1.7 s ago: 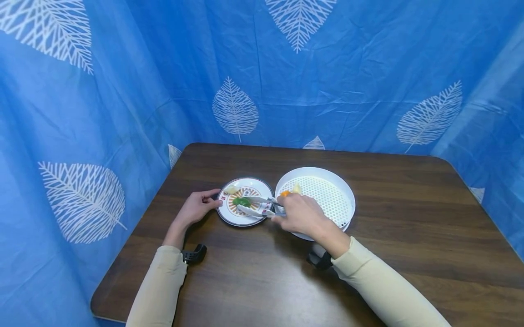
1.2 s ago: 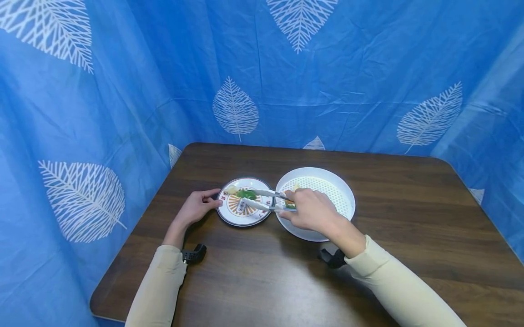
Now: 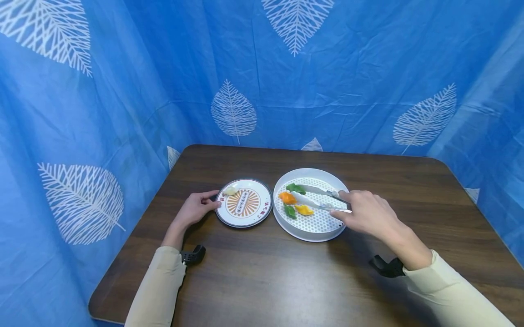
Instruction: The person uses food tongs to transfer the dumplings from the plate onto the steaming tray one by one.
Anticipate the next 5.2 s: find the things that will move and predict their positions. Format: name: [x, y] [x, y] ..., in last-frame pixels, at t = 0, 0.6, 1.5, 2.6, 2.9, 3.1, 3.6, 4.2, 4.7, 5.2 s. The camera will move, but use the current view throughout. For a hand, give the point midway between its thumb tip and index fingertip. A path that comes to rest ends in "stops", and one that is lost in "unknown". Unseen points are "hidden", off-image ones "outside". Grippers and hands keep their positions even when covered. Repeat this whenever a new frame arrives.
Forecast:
metal food tongs: [324, 200] [336, 206] [336, 203] [284, 194] [274, 195] [268, 195] [257, 196] [258, 196] [265, 194] [285, 193]
green dumpling: [296, 189] [310, 196] stops
pale white dumpling: [231, 193] [231, 193] [231, 193] [231, 193] [231, 193] [231, 193] [231, 193] [232, 191] [237, 187] [254, 185]
right hand: [338, 205] [351, 210] [348, 207] [292, 200] [281, 201] [274, 199] [263, 199] [263, 198] [273, 197] [293, 198]

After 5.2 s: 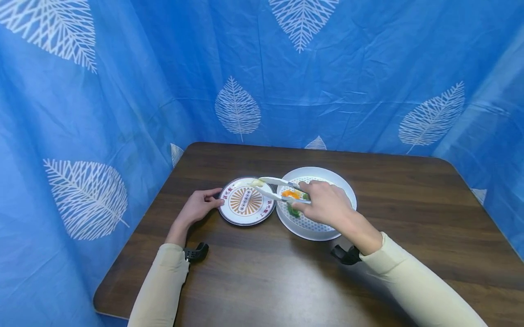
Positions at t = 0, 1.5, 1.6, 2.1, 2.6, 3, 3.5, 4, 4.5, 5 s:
metal food tongs: [288, 192] [343, 195] [344, 194] [344, 199] [344, 198] [339, 196] [315, 205] [281, 212] [262, 221] [259, 221]
pale white dumpling: [257, 183] [312, 181] [312, 182] [316, 187] stops
right hand: [297, 196] [354, 200] [355, 200] [355, 204] [354, 202] [349, 202] [323, 208] [290, 217] [268, 227] [264, 232]

